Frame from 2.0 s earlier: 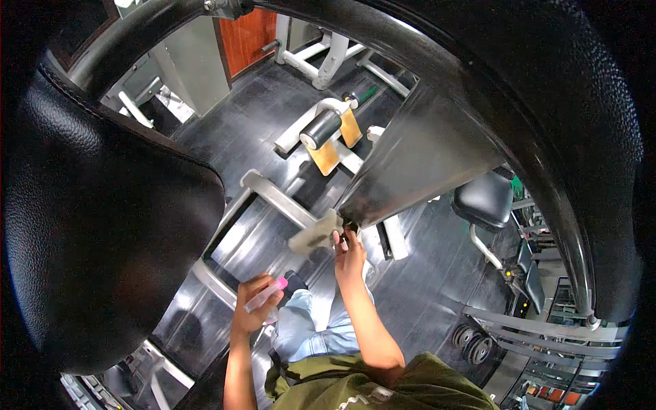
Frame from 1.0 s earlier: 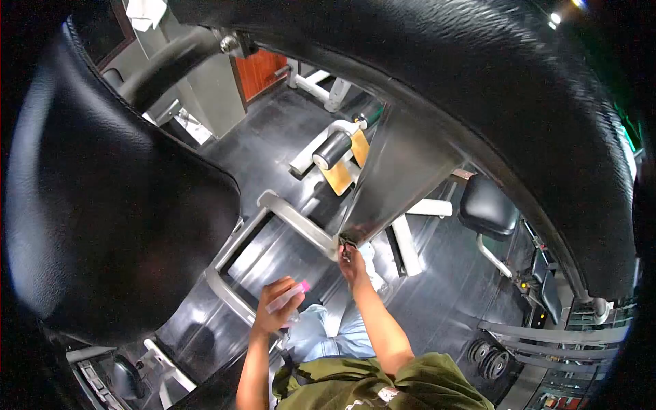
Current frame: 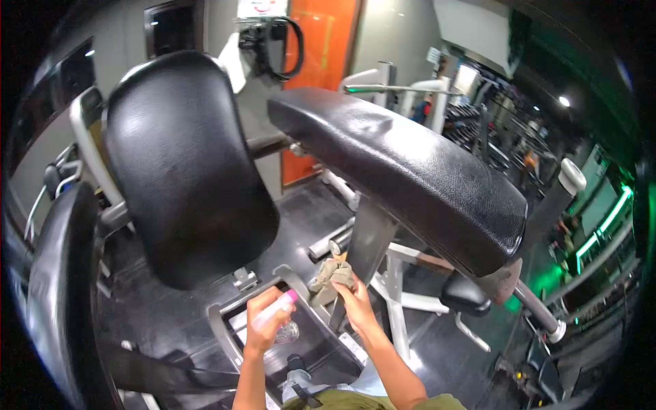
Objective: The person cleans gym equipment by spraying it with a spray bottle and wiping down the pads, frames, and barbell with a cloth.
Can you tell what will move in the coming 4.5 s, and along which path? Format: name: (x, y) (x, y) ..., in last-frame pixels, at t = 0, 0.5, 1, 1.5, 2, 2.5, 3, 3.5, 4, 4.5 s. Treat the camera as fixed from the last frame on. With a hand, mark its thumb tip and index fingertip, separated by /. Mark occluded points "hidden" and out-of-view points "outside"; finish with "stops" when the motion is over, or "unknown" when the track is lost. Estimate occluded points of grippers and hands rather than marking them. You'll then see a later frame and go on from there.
clear spray bottle with pink nozzle: (283, 327) outside outside (485, 355) (477, 364) (485, 387) (489, 366) (496, 332) (506, 339) (508, 343)
beige cleaning cloth: (330, 279) (385, 369) (539, 375) (549, 286) (520, 293) (508, 291) (557, 257) (501, 244) (498, 250) (499, 243)
left hand: (287, 304)/(290, 306) (348, 408)/(349, 397) (501, 401)/(483, 398) (521, 280)/(504, 293) (497, 318)/(483, 319) (499, 353)/(484, 350) (502, 328)/(490, 328) (513, 293)/(492, 289) (516, 314)/(496, 290) (518, 325)/(491, 298)
right hand: (330, 281)/(330, 261) (378, 349)/(369, 326) (554, 360)/(556, 358) (555, 250)/(559, 234) (504, 268)/(506, 261) (501, 264)/(502, 261) (555, 234)/(560, 231) (496, 235)/(506, 228) (489, 232)/(502, 223) (493, 244)/(502, 228)

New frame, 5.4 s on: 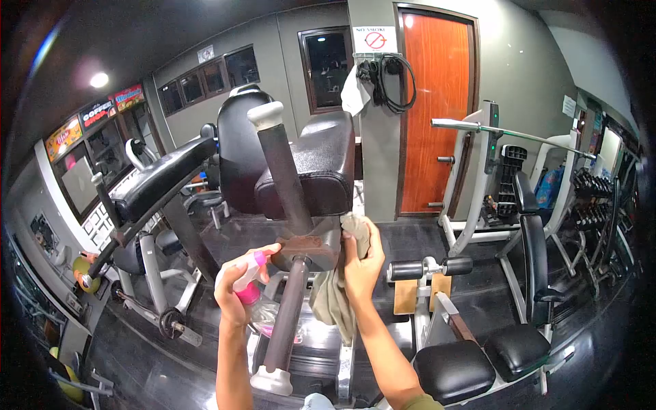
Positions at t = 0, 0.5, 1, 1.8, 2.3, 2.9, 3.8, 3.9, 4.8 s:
clear spray bottle with pink nozzle: (259, 310) (258, 310) (258, 311) (227, 288) (218, 289) (229, 289) (235, 289) (236, 296) (234, 384)
beige cleaning cloth: (336, 282) (328, 269) (334, 304) (288, 282) (290, 285) (291, 290) (292, 330) (301, 362) (314, 311)
left hand: (241, 264)/(273, 247) (240, 263)/(272, 258) (236, 264)/(274, 246) (214, 256)/(254, 256) (210, 262)/(245, 266) (227, 262)/(259, 270) (244, 258)/(271, 269) (246, 262)/(282, 266) (209, 348)/(250, 333)
right hand: (348, 234)/(353, 218) (328, 270)/(316, 247) (332, 301)/(326, 284) (282, 238)/(272, 228) (294, 248)/(281, 240) (305, 293)/(303, 288) (313, 352)/(294, 333) (336, 344)/(308, 332) (310, 297)/(282, 294)

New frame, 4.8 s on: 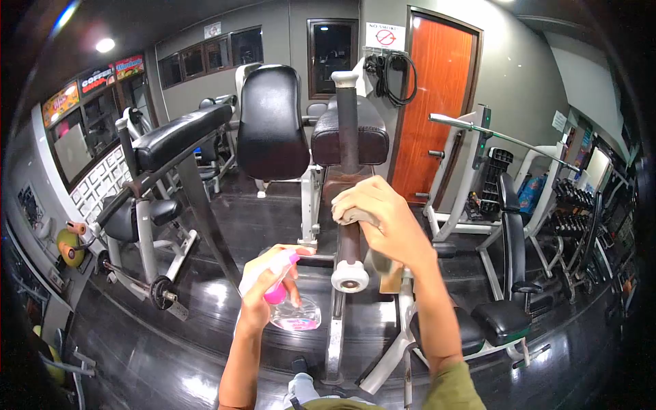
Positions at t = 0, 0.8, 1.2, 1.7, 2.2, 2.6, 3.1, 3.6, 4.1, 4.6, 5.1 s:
clear spray bottle with pink nozzle: (287, 306) (290, 328) (289, 332) (285, 332) (281, 329) (275, 327) (275, 320) (258, 328) (264, 345) (271, 347) (286, 316)
beige cleaning cloth: (367, 228) (369, 241) (354, 271) (391, 298) (377, 315) (339, 260) (332, 281) (354, 291) (377, 309) (399, 323) (430, 299)
left hand: (275, 262)/(301, 257) (272, 291)/(292, 291) (269, 294)/(289, 296) (264, 298)/(290, 297) (264, 295)/(295, 287) (259, 297)/(289, 293) (267, 288)/(290, 286) (242, 297)/(267, 295) (245, 310)/(273, 311) (250, 303)/(279, 304) (281, 259)/(301, 262)
right hand: (362, 218)/(343, 212) (355, 239)/(366, 225) (351, 245)/(368, 230) (385, 270)/(393, 257) (380, 311)/(393, 302) (350, 255)/(323, 261) (346, 282)/(322, 284) (365, 297)/(339, 298) (365, 306)/(348, 302) (400, 306)/(390, 300) (441, 271)/(440, 261)

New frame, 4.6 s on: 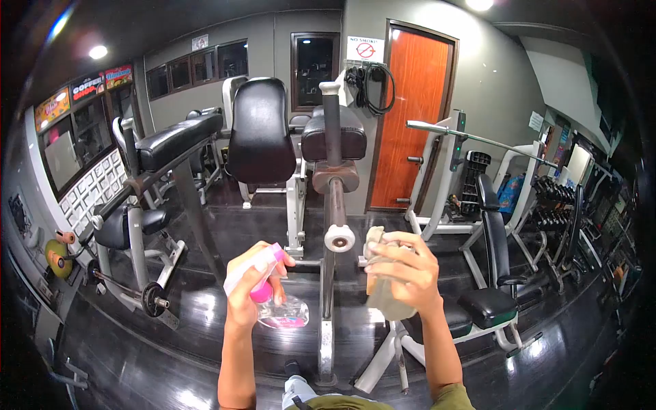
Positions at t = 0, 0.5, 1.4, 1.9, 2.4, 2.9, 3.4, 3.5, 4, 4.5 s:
clear spray bottle with pink nozzle: (275, 304) (288, 274) (300, 186) (293, 177) (310, 161) (381, 156) (411, 235) (413, 230) (408, 207) (405, 183)
beige cleaning cloth: (385, 285) (411, 265) (341, 164) (345, 156) (399, 164) (419, 187) (423, 221) (426, 218) (434, 222) (428, 212)
left hand: (259, 260)/(280, 267) (285, 220)/(299, 230) (300, 142)/(307, 158) (294, 133)/(301, 147) (330, 115)/(329, 134) (421, 106)/(406, 118) (436, 177)/(422, 181) (435, 174)/(424, 181) (417, 173)/(415, 181) (408, 164)/(408, 169)
right hand: (385, 271)/(375, 264) (418, 242)/(415, 230) (346, 176)/(327, 158) (346, 157)/(329, 149) (395, 158)/(385, 139) (422, 170)/(414, 152) (422, 196)/(414, 177) (423, 195)/(420, 177) (435, 210)/(438, 204) (430, 207)/(431, 202)

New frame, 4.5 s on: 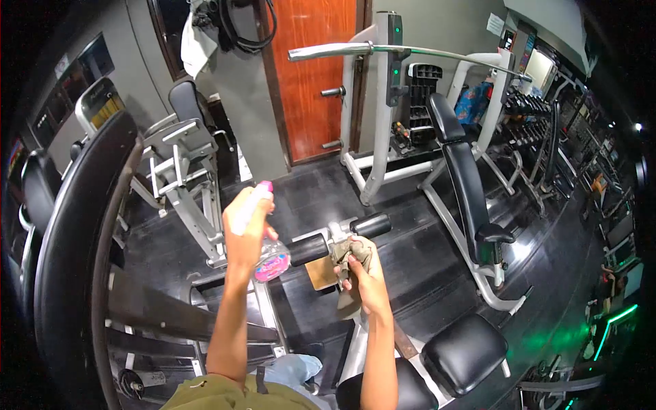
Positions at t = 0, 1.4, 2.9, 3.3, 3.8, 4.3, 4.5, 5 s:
clear spray bottle with pink nozzle: (269, 252) (128, 117) (109, 168) (108, 168) (105, 162) (93, 151) (71, 168) (67, 172)
beige cleaning cloth: (348, 266) (106, 116) (141, 134) (129, 125) (108, 115) (104, 120) (94, 133) (108, 119)
left hand: (265, 193)/(272, 201) (129, 107)/(120, 115) (81, 120)/(85, 127) (74, 119)/(84, 134) (77, 119)/(90, 134) (72, 117)/(87, 133) (50, 136)/(67, 154) (44, 146)/(66, 162)
right hand: (350, 255)/(352, 236) (102, 123)/(96, 121) (108, 114)/(114, 110) (108, 111)/(116, 99) (95, 126)/(93, 120) (104, 127)/(98, 126) (90, 140)/(87, 137) (101, 129)/(97, 126)

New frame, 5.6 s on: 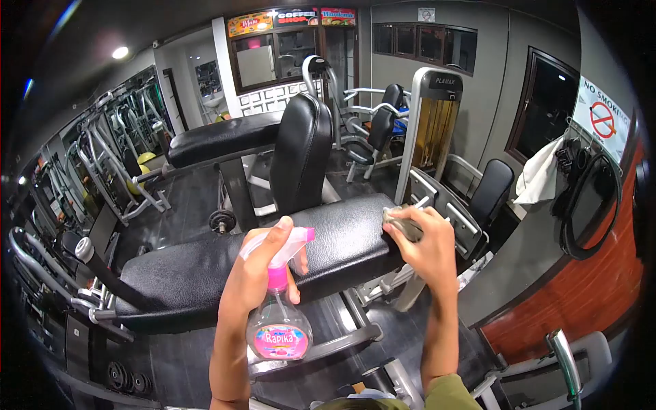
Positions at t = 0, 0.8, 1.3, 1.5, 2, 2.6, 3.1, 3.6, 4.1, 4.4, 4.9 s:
clear spray bottle with pink nozzle: (279, 311) (216, 322) (215, 321) (212, 320) (209, 324) (169, 334) (172, 334) (171, 335) (170, 336) (172, 339) (151, 348)
beige cleaning cloth: (404, 232) (404, 254) (409, 241) (358, 250) (283, 238) (283, 252) (348, 244) (347, 272) (260, 281) (226, 302) (292, 302)
left hand: (283, 214)/(305, 254) (218, 237)/(236, 266) (207, 245)/(231, 265) (202, 245)/(227, 264) (199, 247)/(226, 260) (148, 267)/(177, 276) (150, 271)/(181, 274) (150, 279)/(177, 289) (155, 278)/(179, 285) (154, 279)/(178, 286) (132, 283)/(152, 296)
right hand: (387, 226)/(394, 213) (317, 251)/(319, 232) (305, 233)/(302, 222) (334, 256)/(316, 241) (275, 251)/(264, 237) (275, 264)/(263, 252) (232, 257)/(228, 246) (249, 276)/(243, 264) (252, 279)/(245, 264) (223, 303)/(207, 283) (190, 296)/(180, 279)

